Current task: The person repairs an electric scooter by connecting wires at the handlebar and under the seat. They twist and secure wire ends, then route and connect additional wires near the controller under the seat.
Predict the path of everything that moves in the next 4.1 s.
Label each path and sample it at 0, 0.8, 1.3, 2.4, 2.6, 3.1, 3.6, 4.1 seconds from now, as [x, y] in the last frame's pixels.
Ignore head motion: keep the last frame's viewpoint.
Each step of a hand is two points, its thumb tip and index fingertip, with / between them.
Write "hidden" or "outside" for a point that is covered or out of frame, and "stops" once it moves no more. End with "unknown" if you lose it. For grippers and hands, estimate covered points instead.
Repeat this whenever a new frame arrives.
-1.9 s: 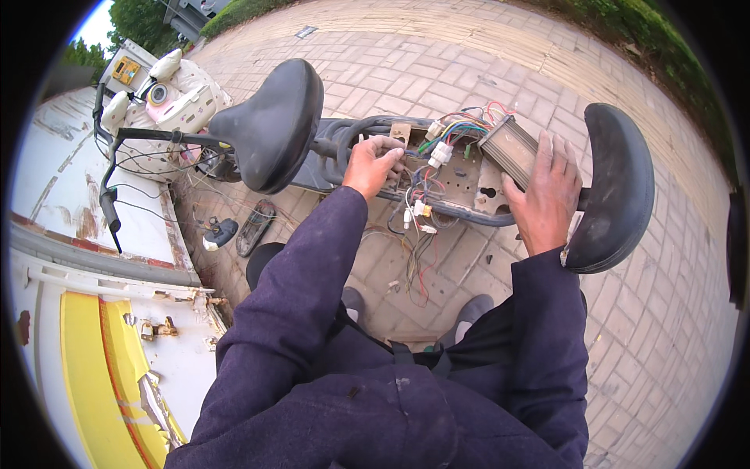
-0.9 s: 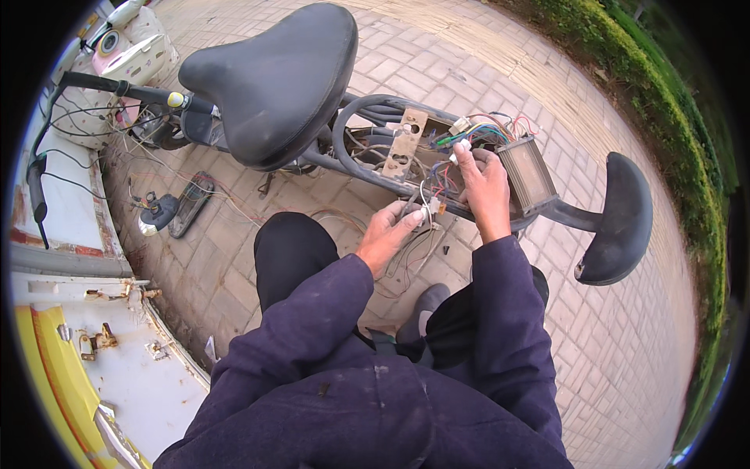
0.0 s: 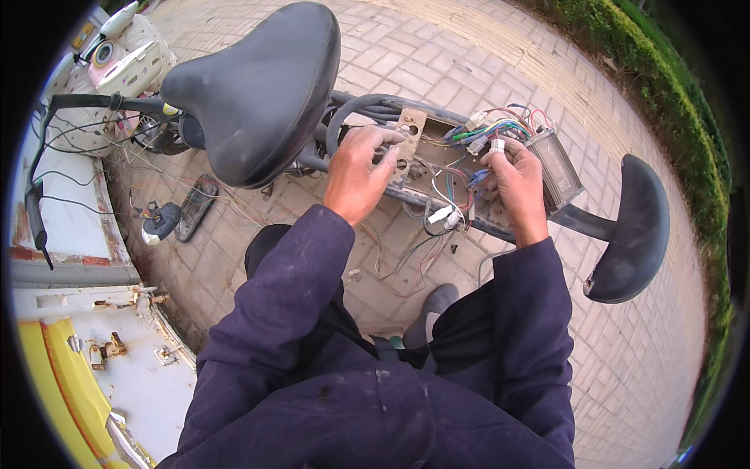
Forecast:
bundle of coloured wires with white connectors: [490, 157] [500, 162] [500, 163] [504, 165] [502, 160] [497, 156] stops
long grey cable with thin loose wire ends: [373, 232] [373, 232] hidden [356, 221] [360, 227] [326, 227] [322, 239] [317, 232]
left hand: [392, 153]/[394, 139] [358, 210]/[357, 200] [352, 195]/[353, 190] [364, 230]/[355, 239] [364, 237]/[355, 245] [336, 230]/[325, 231] [328, 238]/[317, 239] [323, 236]/[312, 233]
right hand: [491, 152]/[482, 144] [503, 161]/[501, 145] [503, 168]/[504, 151] [506, 160]/[512, 148] [503, 154]/[507, 141] [497, 152]/[497, 134] [492, 149]/[491, 132] [491, 150]/[492, 130]

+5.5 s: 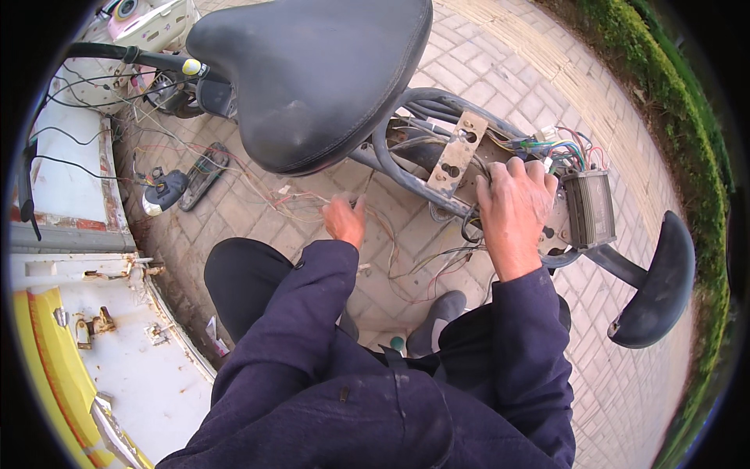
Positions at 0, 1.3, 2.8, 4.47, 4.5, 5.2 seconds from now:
long grey cable with thin loose wire ends: [357, 200] [361, 186] [355, 195] [411, 200] stops
left hand: [363, 198]/[354, 199] [364, 187]/[359, 188] [357, 194]/[354, 195] [423, 160]/[424, 155] [424, 160]/[424, 155] [424, 163]/[432, 153]

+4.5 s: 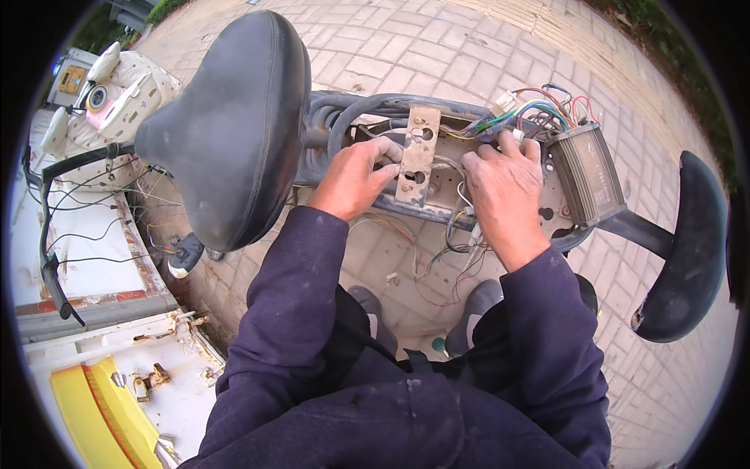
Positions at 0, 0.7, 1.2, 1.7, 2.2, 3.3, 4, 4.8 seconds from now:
bundle of coloured wires with white connectors: [513, 141] [509, 137] [510, 145] [510, 145] [510, 145] [510, 145] [505, 171] [506, 167]
left hand: [395, 169]/[396, 163] [395, 173]/[404, 158] [403, 155]/[406, 145] [403, 155]/[406, 147] [396, 181]/[396, 171] [396, 170]/[393, 158] [470, 194]/[475, 175] [494, 165]/[493, 154]
right hand: [472, 174]/[477, 175] [460, 163]/[465, 158] [450, 160]/[467, 155] [452, 158]/[469, 157] [468, 182]/[467, 176] [544, 172]/[545, 161] [520, 206]/[520, 194] [525, 205]/[526, 184]

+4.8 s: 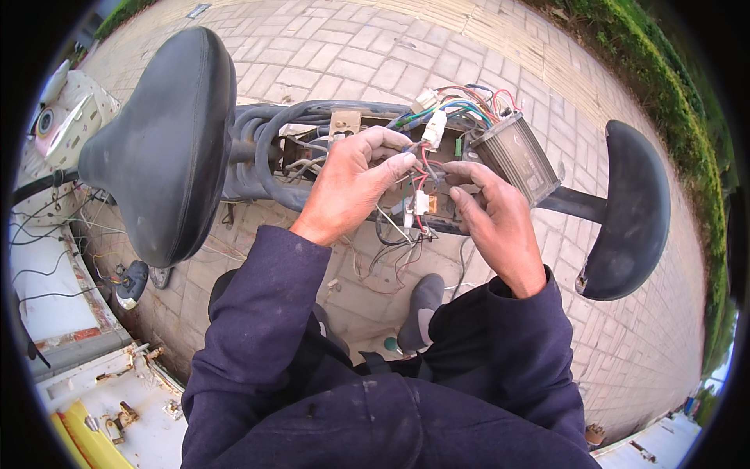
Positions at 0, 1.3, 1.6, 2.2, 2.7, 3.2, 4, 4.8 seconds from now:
left hand: [415, 159]/[414, 149] [400, 149]/[401, 143] [399, 151]/[402, 145] [340, 148]/[348, 139] [363, 185]/[365, 169] [367, 180]/[368, 168] [413, 173]/[415, 172] [420, 187]/[413, 171]
right hand: [450, 193]/[450, 173] [437, 188]/[440, 175] [440, 194]/[442, 169] [441, 193]/[442, 185] [449, 185]/[447, 175] [449, 185]/[446, 172] [446, 187]/[444, 160] [419, 223]/[437, 161]

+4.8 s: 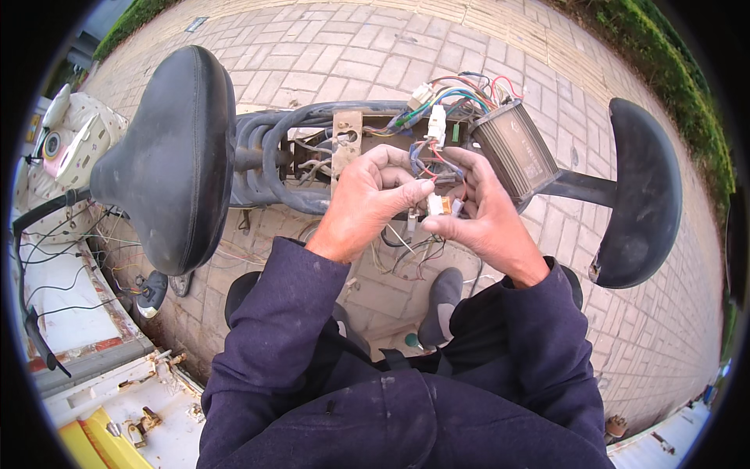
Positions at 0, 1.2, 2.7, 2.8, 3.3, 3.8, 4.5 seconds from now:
bundle of coloured wires with white connectors: [434, 162] [447, 157] [477, 148] [477, 145] [488, 139] [491, 143] [488, 150]
long grey cable with thin loose wire ends: [335, 222] [335, 222] [335, 222] [335, 222] [335, 222] [328, 200] [344, 203]
left hand: [426, 182]/[419, 167] [434, 169]/[435, 166] [329, 172]/[317, 161] [333, 170]/[322, 159] [326, 170]/[323, 156] [320, 205]/[307, 197] [334, 182]/[331, 173]
right hand: [427, 218]/[442, 154] [452, 176]/[447, 177] [485, 164]/[467, 159] [484, 164]/[469, 162] [492, 160]/[478, 156] [493, 162]/[481, 160] [491, 171]/[482, 167]

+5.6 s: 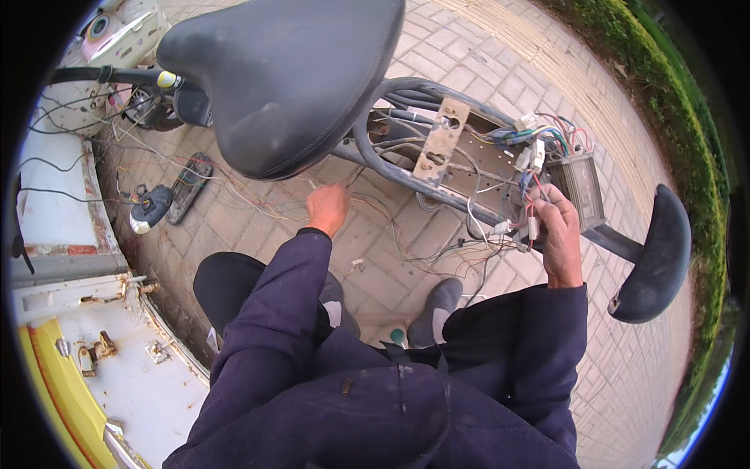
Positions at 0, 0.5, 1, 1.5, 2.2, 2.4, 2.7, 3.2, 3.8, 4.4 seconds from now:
bundle of coloured wires with white connectors: [531, 182] [524, 182] [522, 145] stops
long grey cable with thin loose wire ends: [345, 188] [354, 178] [350, 180] [348, 177] [352, 183] [360, 186] [376, 186] [373, 182] [330, 191] [312, 188]
left hand: [349, 191]/[342, 192] [360, 180]/[357, 176] [357, 184]/[351, 182] [354, 174]/[349, 172] [358, 184]/[350, 186] [367, 188]/[357, 190] [381, 188]/[372, 189] [378, 180]/[369, 180] [361, 185]/[360, 180] [327, 169]/[332, 164]
right hand: [536, 200]/[528, 198] [530, 199]/[525, 202] [488, 191]/[489, 178] [489, 180]/[491, 184] [486, 173]/[486, 169] [478, 167]/[481, 159] [480, 166]/[486, 160] [479, 169]/[485, 166] [481, 179]/[484, 173] [483, 183]/[489, 174]

